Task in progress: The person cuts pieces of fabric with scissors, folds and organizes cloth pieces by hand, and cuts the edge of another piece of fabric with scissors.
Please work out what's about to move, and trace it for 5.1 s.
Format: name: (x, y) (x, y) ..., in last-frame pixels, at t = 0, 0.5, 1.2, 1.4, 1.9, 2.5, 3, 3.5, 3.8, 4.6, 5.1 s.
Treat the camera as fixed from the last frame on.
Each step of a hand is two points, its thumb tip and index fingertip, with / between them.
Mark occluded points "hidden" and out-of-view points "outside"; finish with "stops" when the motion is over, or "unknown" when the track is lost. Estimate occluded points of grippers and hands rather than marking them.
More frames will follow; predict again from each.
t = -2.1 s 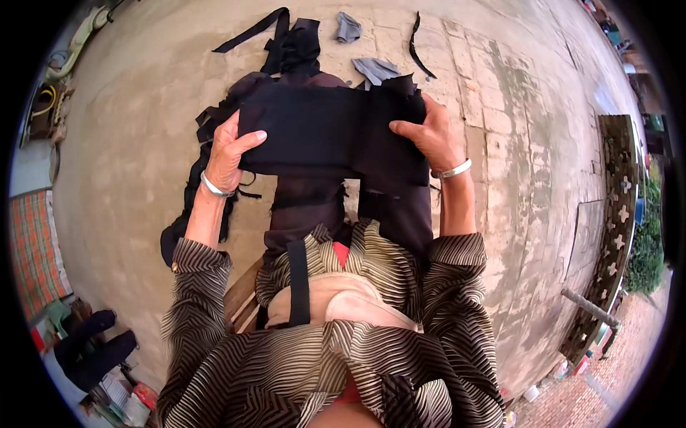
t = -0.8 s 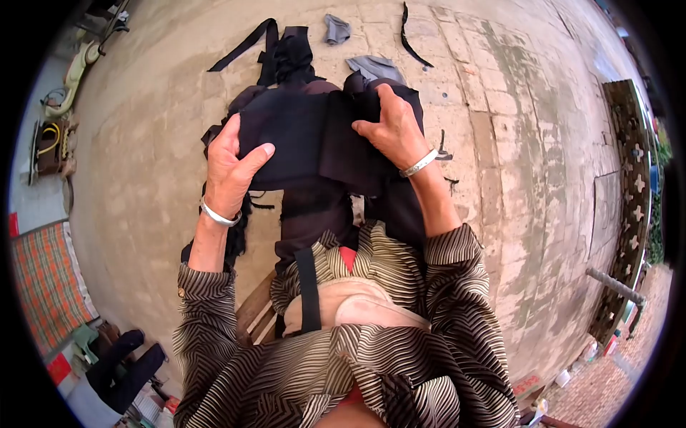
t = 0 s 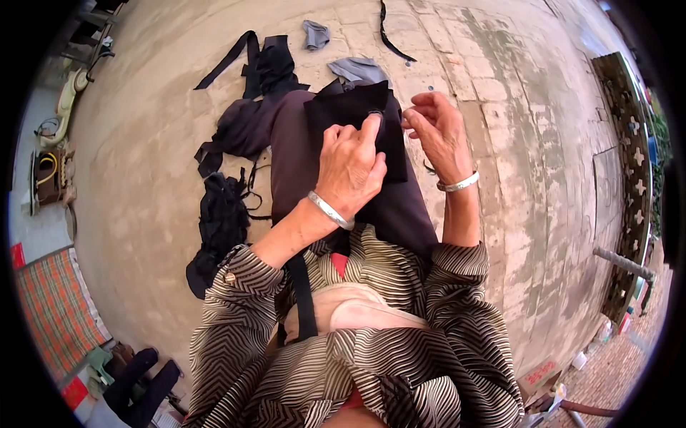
folded black fabric stack: (354, 126) (356, 138) (360, 140) (358, 140) (364, 139) (362, 143) (354, 144) (342, 155) (339, 156) (344, 159) (336, 170)
left hand: (381, 156)/(380, 116) (336, 154)/(331, 127) (323, 150)/(304, 125) (331, 142)/(312, 124) (351, 137)/(325, 123) (345, 141)/(346, 127) (342, 154)/(341, 129) (334, 162)/(339, 142) (326, 159)/(336, 142) (334, 151)/(336, 147) (322, 149)/(326, 149)
right hand: (407, 111)/(413, 103) (387, 139)/(394, 131) (400, 124)/(412, 108) (386, 133)/(390, 114) (395, 124)/(396, 118) (518, 182)/(514, 174) (375, 165)/(392, 133) (357, 176)/(373, 140) (349, 183)/(362, 144) (383, 144)/(401, 131) (369, 154)/(371, 136)

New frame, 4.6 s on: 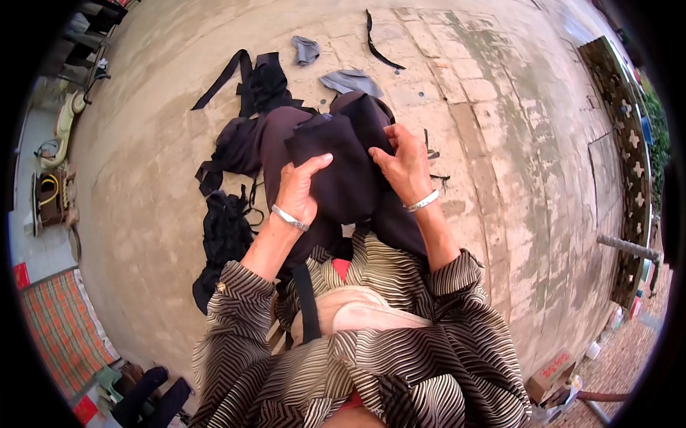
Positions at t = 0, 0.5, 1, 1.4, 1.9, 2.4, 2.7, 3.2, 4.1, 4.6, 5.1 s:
folded black fabric stack: (338, 166) (330, 176) (342, 170) (342, 181) (337, 166) (332, 167) (285, 136) (229, 100) (225, 94) (239, 89) (265, 88)
larger gray cloth piece: (350, 82) (350, 82) (350, 82) (350, 82) (350, 82) (350, 82) (350, 82) (350, 82) (355, 61) (365, 64) (517, 77)
left hand: (327, 159)/(329, 155) (315, 157)/(319, 157) (334, 157)/(340, 148) (330, 158)/(331, 165) (348, 164)/(348, 163) (329, 165)/(332, 147) (283, 129)/(282, 121) (218, 97)/(220, 94) (208, 95)/(213, 90) (223, 84)/(228, 80) (260, 76)/(262, 77)
right hand: (374, 149)/(389, 135) (360, 159)/(360, 141) (371, 163)/(379, 151) (368, 179)/(360, 159) (364, 183)/(359, 166) (346, 187)/(348, 161) (301, 145)/(300, 138) (364, 97)/(366, 96) (370, 68)/(370, 66) (371, 55)/(372, 49) (566, 51)/(563, 40)

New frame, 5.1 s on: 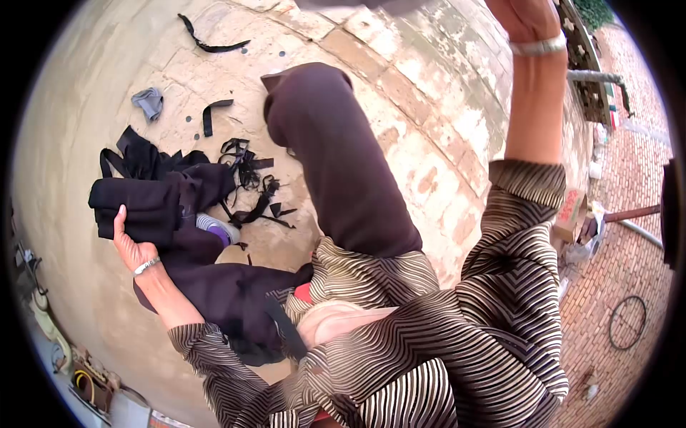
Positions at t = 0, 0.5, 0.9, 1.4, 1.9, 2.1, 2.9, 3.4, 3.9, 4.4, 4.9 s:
folded black fabric stack: (134, 209) (154, 193) (163, 201) (163, 194) (421, 176) (445, 180) (416, 167) (410, 148) (396, 150) stops
larger gray cloth piece: (370, 4) (430, 160) (423, 158) (392, 148) stops
left hand: (120, 208)/(124, 201) (143, 188)/(145, 183) (153, 197)/(156, 190) (152, 190)/(153, 178) (416, 166)/(412, 146) (449, 177)/(446, 166) (316, 135)/(316, 123) (229, 149)/(238, 135) (204, 154)/(213, 137) (165, 200)/(175, 186) (169, 208)/(178, 194)
right hand: outside (457, 156)/(459, 150) (443, 158)/(441, 151) (436, 182)/(435, 181) (478, 167)/(446, 155) (456, 193)/(437, 163) (418, 168)/(419, 160) (412, 150)/(413, 143) (400, 154)/(405, 153) (400, 161)/(410, 161) (405, 158)/(414, 159)

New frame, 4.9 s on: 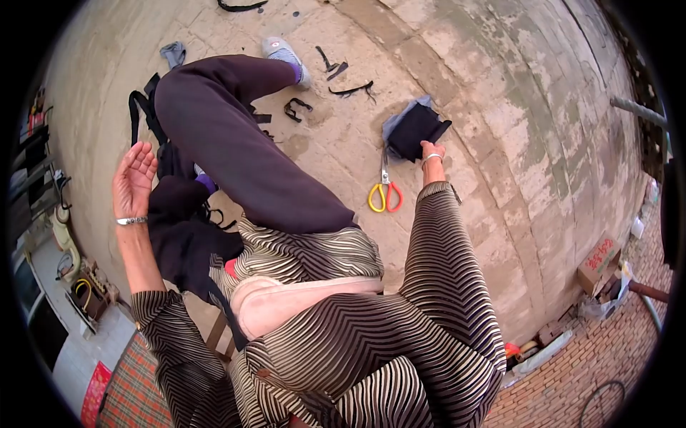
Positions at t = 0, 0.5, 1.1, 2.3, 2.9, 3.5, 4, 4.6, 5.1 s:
folded black fabric stack: (417, 131) (416, 131) (415, 127) (436, 148) (420, 140) (433, 119) hidden hidden hidden
large black fabric piece: (174, 160) (174, 160) (174, 160) (174, 160) (174, 160) (174, 160) (174, 160) (107, 163) (143, 151)
left hand: (129, 153)/(140, 142) (134, 148)/(146, 140) (126, 164)/(137, 155) (155, 128)/(162, 126) (156, 124)/(163, 123) (164, 143)/(167, 144) (197, 147)/(193, 141) (173, 140)/(166, 139) (152, 143)/(147, 138)
right hand: (420, 140)/(432, 143) (414, 145)/(429, 129) (399, 128)/(417, 134) (417, 144)/(433, 132) (390, 132)/(418, 123) (396, 128)/(419, 118) (155, 42)/(157, 30) (136, 67)/(143, 56) (151, 129)/(168, 108)

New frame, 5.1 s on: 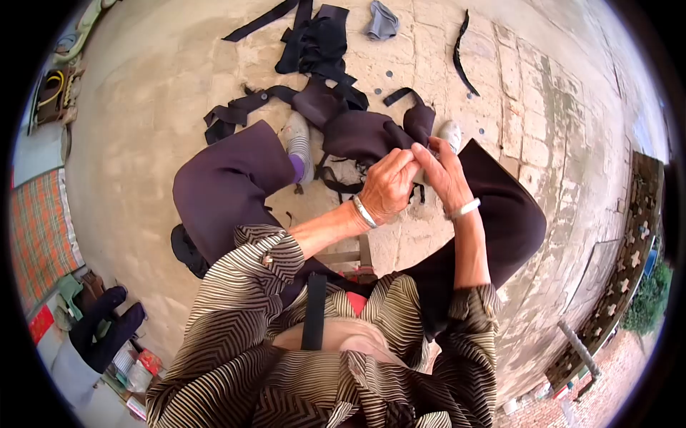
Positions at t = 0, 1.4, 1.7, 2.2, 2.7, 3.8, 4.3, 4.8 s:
large black fabric piece: (364, 131) (507, 117) (506, 106) (493, 127) (392, 208) (422, 212) (384, 187) (384, 187)
left hand: (412, 170)/(418, 163) (399, 87)/(385, 53) (376, 47)/(376, 47) (196, 331)/(197, 374) (385, 335)/(389, 334) (306, 218)/(299, 182) (292, 221)/(278, 187) (378, 295)/(382, 287)

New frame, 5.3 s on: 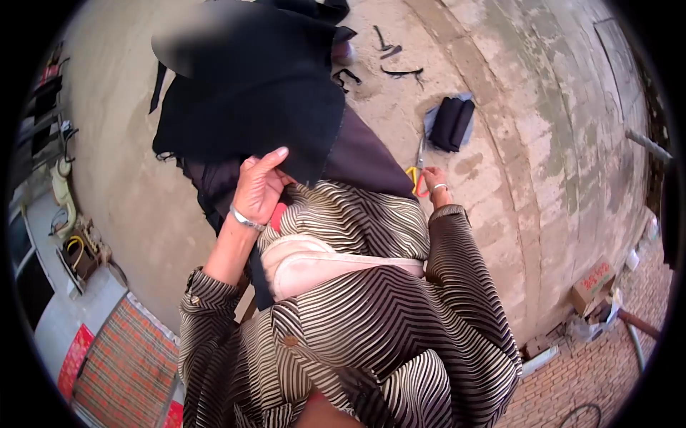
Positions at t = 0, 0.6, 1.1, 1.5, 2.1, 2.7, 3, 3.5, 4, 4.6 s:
large black fabric piece: (257, 96) (255, 99) (251, 96) (247, 95) (247, 91) (246, 90) (244, 91) (255, 93) (257, 103) (263, 101)
scissors with yellow and red handles: (418, 169) (420, 166) (427, 171) (425, 173) (425, 173) (422, 172) (424, 173) (412, 171) (260, 271) (224, 278)
left hand: (281, 152)/(284, 156) (291, 185)/(285, 189) (303, 185)/(290, 184) (305, 188)/(304, 177) (299, 187)/(300, 187) (301, 183)/(302, 187) (298, 183)/(301, 184) (302, 189)/(303, 181) (297, 197)/(300, 192) (294, 199)/(297, 208)
right hand: (421, 169)/(424, 168) (418, 166)/(421, 167) (418, 180)/(422, 175) (421, 175)/(428, 171) (416, 180)/(417, 180) (414, 175)/(417, 176) (419, 180)/(419, 180) (409, 174)/(406, 172) (430, 184)/(428, 171) (407, 222)/(412, 208)

